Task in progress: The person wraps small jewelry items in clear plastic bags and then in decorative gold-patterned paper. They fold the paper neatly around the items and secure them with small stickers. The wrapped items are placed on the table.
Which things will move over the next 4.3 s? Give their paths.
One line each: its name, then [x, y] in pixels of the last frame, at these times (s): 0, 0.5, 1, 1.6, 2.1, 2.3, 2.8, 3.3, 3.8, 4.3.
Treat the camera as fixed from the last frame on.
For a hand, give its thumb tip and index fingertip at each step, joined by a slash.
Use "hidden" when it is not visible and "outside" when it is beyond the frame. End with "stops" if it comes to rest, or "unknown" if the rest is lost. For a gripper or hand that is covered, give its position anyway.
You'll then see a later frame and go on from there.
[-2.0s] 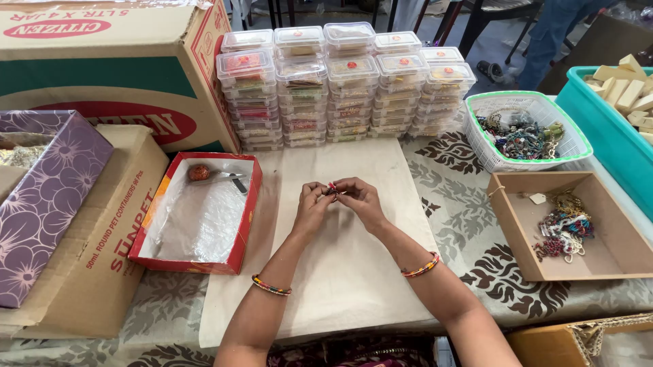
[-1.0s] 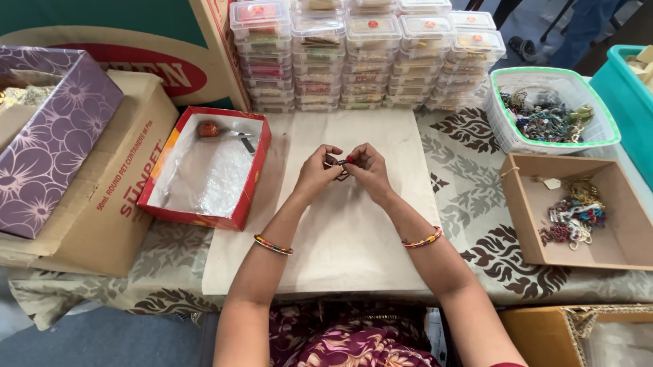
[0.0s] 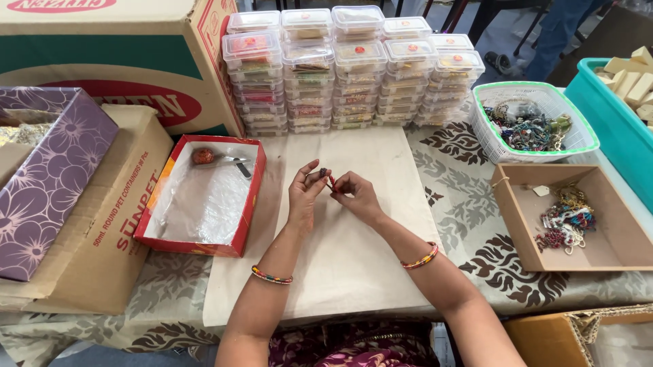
dark red bead string: [330, 180] [330, 188] [331, 191] [329, 190] [329, 190] [330, 190] [331, 191] [327, 189] [342, 187] [343, 187]
left hand: [325, 179]/[318, 161] [336, 195]/[332, 168] [335, 195]/[330, 172] [335, 191]/[328, 172] [329, 192]/[325, 169] [328, 191]/[322, 165] [332, 195]/[321, 166] [331, 195]/[322, 164] [296, 180]/[297, 158] [210, 204]/[203, 195]

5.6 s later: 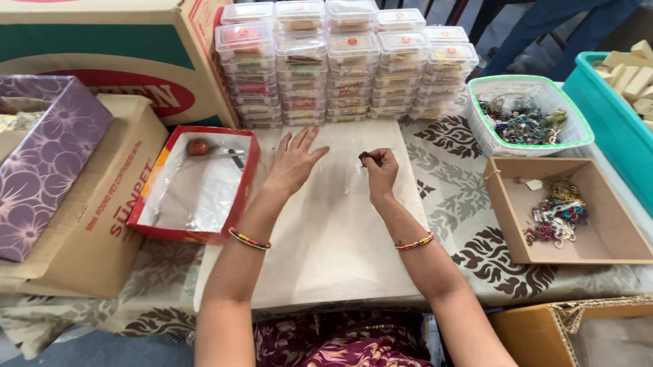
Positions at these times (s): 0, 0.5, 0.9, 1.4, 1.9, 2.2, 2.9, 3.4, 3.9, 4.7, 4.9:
dark red bead string: [364, 157] [367, 153] [343, 171] [335, 174] [329, 179] [333, 178] [322, 177] [322, 169] [322, 161] [311, 182] [310, 180]
clear plastic bag: [329, 163] [331, 162] [327, 157] [325, 156] [322, 156] [320, 152] [319, 162] [325, 161] [328, 146] [330, 153] [332, 157]
left hand: [312, 161]/[326, 156] [321, 172]/[322, 167] [317, 170]/[315, 163] [320, 173]/[317, 158] [312, 170]/[314, 162] [320, 171]/[314, 168] [313, 184]/[328, 167] [320, 170]/[317, 149] [316, 171]/[309, 145] [313, 171]/[316, 166] [311, 170]/[315, 164]
right hand: [364, 155]/[370, 154] [368, 151]/[374, 151] [339, 176]/[336, 163] [337, 175]/[332, 169] [331, 178]/[324, 171] [338, 177]/[325, 161] [328, 181]/[328, 181] [330, 172]/[332, 169] [352, 142]/[356, 139] [350, 164]/[351, 160] [353, 164]/[354, 162]

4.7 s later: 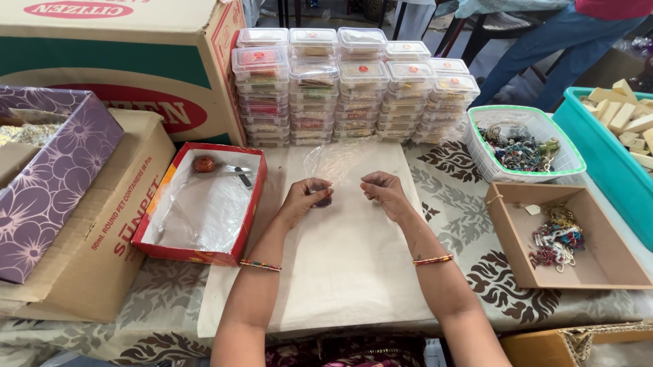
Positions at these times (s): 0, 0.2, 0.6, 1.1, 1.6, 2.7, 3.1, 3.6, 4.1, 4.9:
dark red bead string: [323, 201] [323, 199] [320, 193] [325, 188] [323, 193] [352, 207] [348, 209] [347, 209] [346, 198] [346, 195]
clear plastic bag: [344, 173] [346, 177] [348, 191] [349, 184] [350, 190] [351, 182] [348, 192] [345, 199] [346, 190] [344, 185]
left hand: [327, 191]/[329, 186] [325, 189]/[329, 184] [315, 184]/[324, 182] [322, 189]/[322, 182] [315, 187]/[321, 185] [343, 198]/[344, 192] [343, 197]/[342, 193] [339, 196]/[339, 194] [326, 192]/[334, 192] [348, 200]/[341, 179]
right hand: [363, 185]/[364, 181] [366, 184]/[367, 183] [375, 180]/[371, 179] [370, 183]/[372, 182] [373, 187]/[372, 185] [354, 193]/[352, 189] [352, 194]/[349, 188] [348, 197]/[347, 193] [350, 200]/[346, 194] [351, 191]/[352, 191]

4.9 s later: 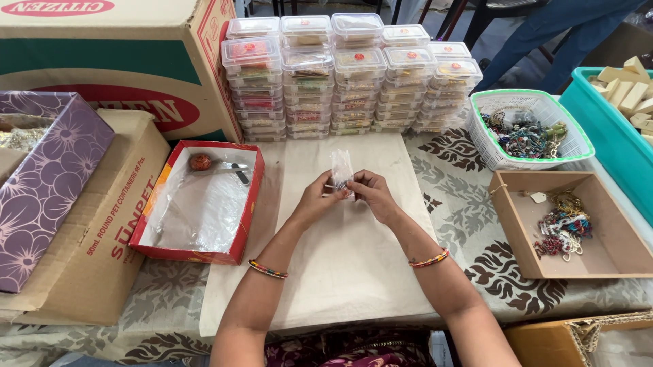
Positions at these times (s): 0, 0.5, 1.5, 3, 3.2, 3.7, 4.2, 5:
clear plastic bag: [342, 176] [346, 192] [336, 184] [353, 200] [355, 200] [357, 203] [353, 202] [368, 181]
gold-patterned sheer pouch: hidden hidden hidden outside [3, 172] outside outside [280, 153]
left hand: [346, 192]/[339, 171] [335, 184]/[340, 181] [324, 183]/[331, 181] outside outside outside [30, 140]/[34, 121] [317, 172]/[325, 159]
right hand: [350, 183]/[350, 183] [351, 184]/[350, 178] [347, 187]/[346, 182] [358, 189]/[354, 186] [359, 190]/[356, 186] [360, 193]/[358, 189] [357, 192]/[354, 187] [377, 172]/[381, 166]

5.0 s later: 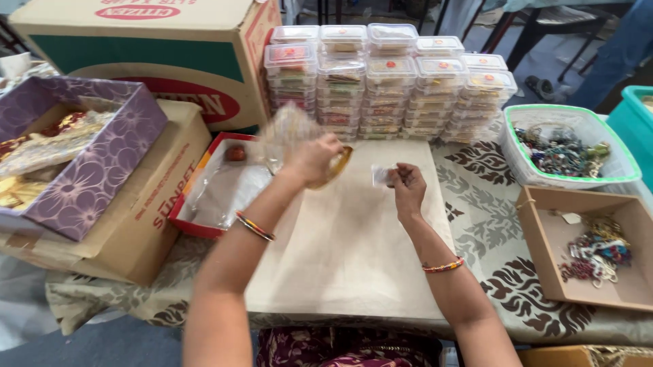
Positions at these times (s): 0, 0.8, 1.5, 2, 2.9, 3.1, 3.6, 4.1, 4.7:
clear plastic bag: [383, 177] hidden hidden [356, 183] [342, 191] [341, 192] hidden hidden hidden
gold-patterned sheer pouch: [301, 143] [346, 167] [363, 150] [374, 183] [374, 194] [375, 194] [375, 193] [375, 193] [373, 182]
left hand: [333, 163]/[341, 152] [362, 199]/[378, 176] [371, 204]/[388, 181] [392, 226]/[413, 209] [340, 176]/[342, 186] [343, 180]/[342, 190] [340, 180]/[343, 185] stops
right hand: [392, 169]/[397, 165] [369, 189]/[368, 181] [388, 178]/[384, 166] [380, 184]/[367, 178] [364, 187]/[359, 178] [361, 193]/[360, 183] [366, 189]/[363, 181] [363, 193]/[360, 178] [392, 181]/[386, 174]

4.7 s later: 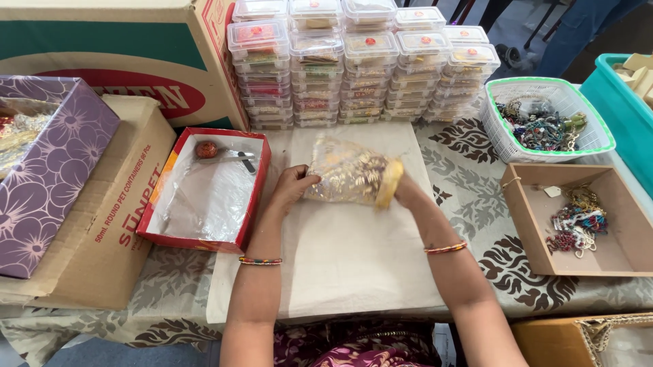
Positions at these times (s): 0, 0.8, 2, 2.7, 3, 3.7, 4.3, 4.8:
gold-patterned sheer pouch: [352, 173] [339, 166] [349, 169] [349, 173] [350, 163] [347, 186] [343, 187] [340, 187]
left hand: [318, 179]/[316, 181] [312, 172]/[315, 162] [320, 185]/[321, 176] [308, 175]/[311, 169] [299, 172]/[309, 166] [320, 194]/[307, 178] [324, 196]/[328, 187] [326, 192]/[328, 188]
right hand: [371, 171]/[364, 163] [402, 144]/[372, 151] [377, 175]/[376, 169] [387, 165]/[384, 168] [386, 169]/[384, 160] [375, 183]/[384, 171] [346, 186]/[341, 179] [346, 188]/[345, 170]

